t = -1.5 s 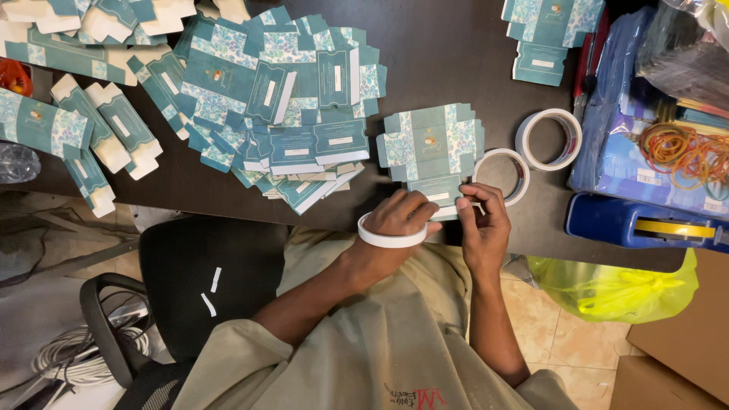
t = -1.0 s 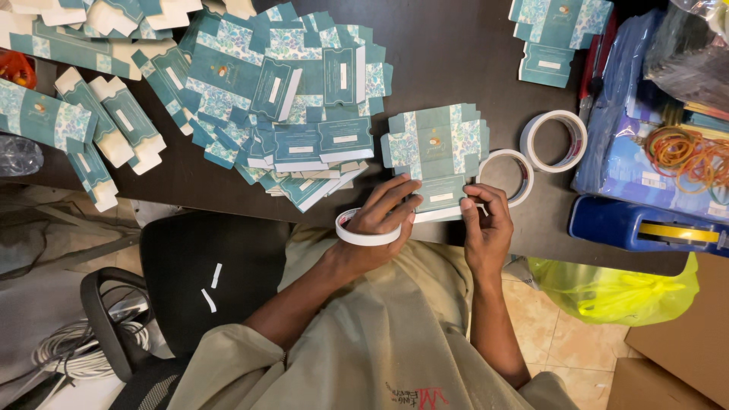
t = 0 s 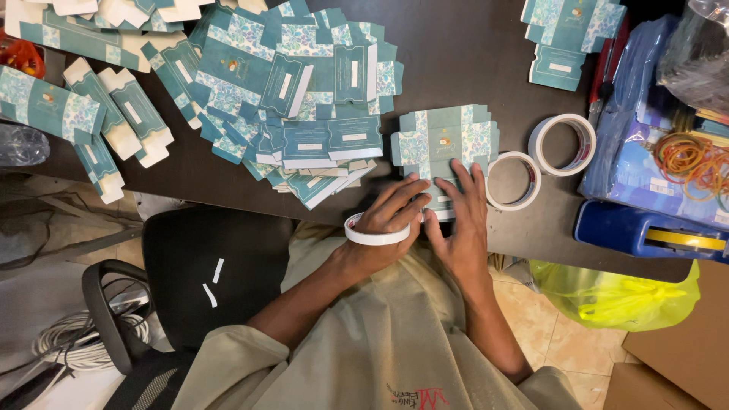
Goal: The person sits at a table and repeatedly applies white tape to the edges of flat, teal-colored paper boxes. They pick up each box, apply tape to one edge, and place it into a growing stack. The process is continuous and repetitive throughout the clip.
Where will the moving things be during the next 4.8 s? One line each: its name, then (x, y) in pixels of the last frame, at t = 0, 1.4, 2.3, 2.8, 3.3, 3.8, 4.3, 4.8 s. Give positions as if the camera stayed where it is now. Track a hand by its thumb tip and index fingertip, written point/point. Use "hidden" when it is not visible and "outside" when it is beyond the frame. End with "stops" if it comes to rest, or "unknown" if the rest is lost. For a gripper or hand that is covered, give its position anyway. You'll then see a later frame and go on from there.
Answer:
white tape roll: (377, 229) (374, 251) (380, 236) (379, 237) (377, 237) (354, 261) (354, 270) (387, 240)
flat teal paper box: (447, 157) (446, 158) (435, 153) (439, 156) (456, 164) (441, 146) (335, 44) (335, 44)
left hand: (419, 209)/(431, 197) (422, 252)/(427, 233) (405, 216)/(423, 209) (404, 216)/(422, 211) (401, 218)/(422, 213) (395, 244)/(409, 243) (402, 259)/(411, 255) (447, 229)/(445, 222)
right hand: (428, 208)/(437, 180) (440, 209)/(489, 182) (458, 207)/(484, 198) (464, 200)/(485, 180) (467, 213)/(487, 206) (454, 195)/(459, 183) (423, 192)/(408, 158) (461, 236)/(473, 215)

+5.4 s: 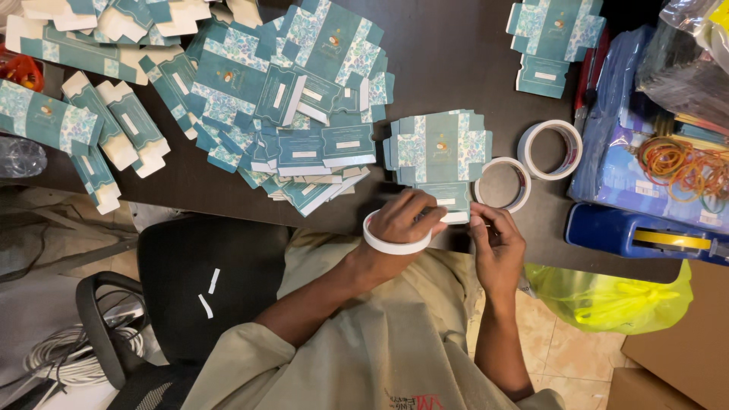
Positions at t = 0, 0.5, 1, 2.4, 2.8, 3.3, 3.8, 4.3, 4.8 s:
white tape roll: (396, 232) (397, 229) (398, 233) (387, 230) (370, 226) (370, 226) (371, 230) (377, 235) (390, 292)
left hand: (446, 218)/(441, 213) (443, 218)/(438, 215) (443, 219)/(439, 213) (437, 223)/(434, 207) (410, 212)/(426, 200) (409, 211)/(427, 201) (410, 213)/(427, 199) (417, 240)/(421, 224) (435, 311)/(433, 301)
right hand: (476, 216)/(474, 204) (478, 213)/(473, 201) (475, 208)/(468, 196) (462, 207)/(467, 197) (463, 208)/(467, 198) (463, 207)/(467, 198) (417, 212)/(425, 194) (423, 217)/(435, 192) (421, 217)/(434, 194)

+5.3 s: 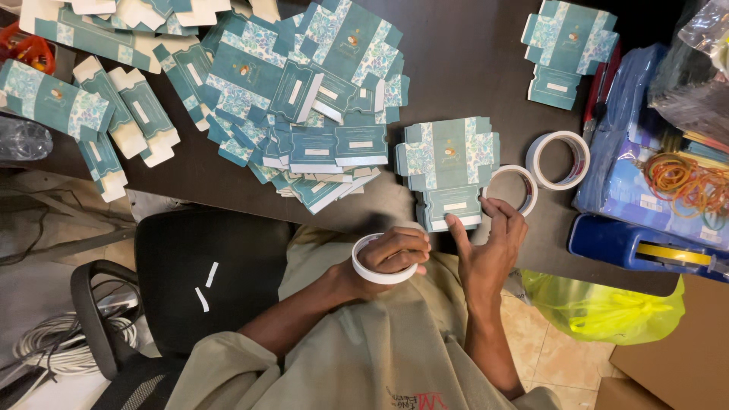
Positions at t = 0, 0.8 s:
white tape roll: (384, 259) (389, 243)
left hand: (429, 268)/(428, 257) (426, 236)/(417, 235)
right hand: (445, 218)/(482, 201) (468, 220)/(490, 197)

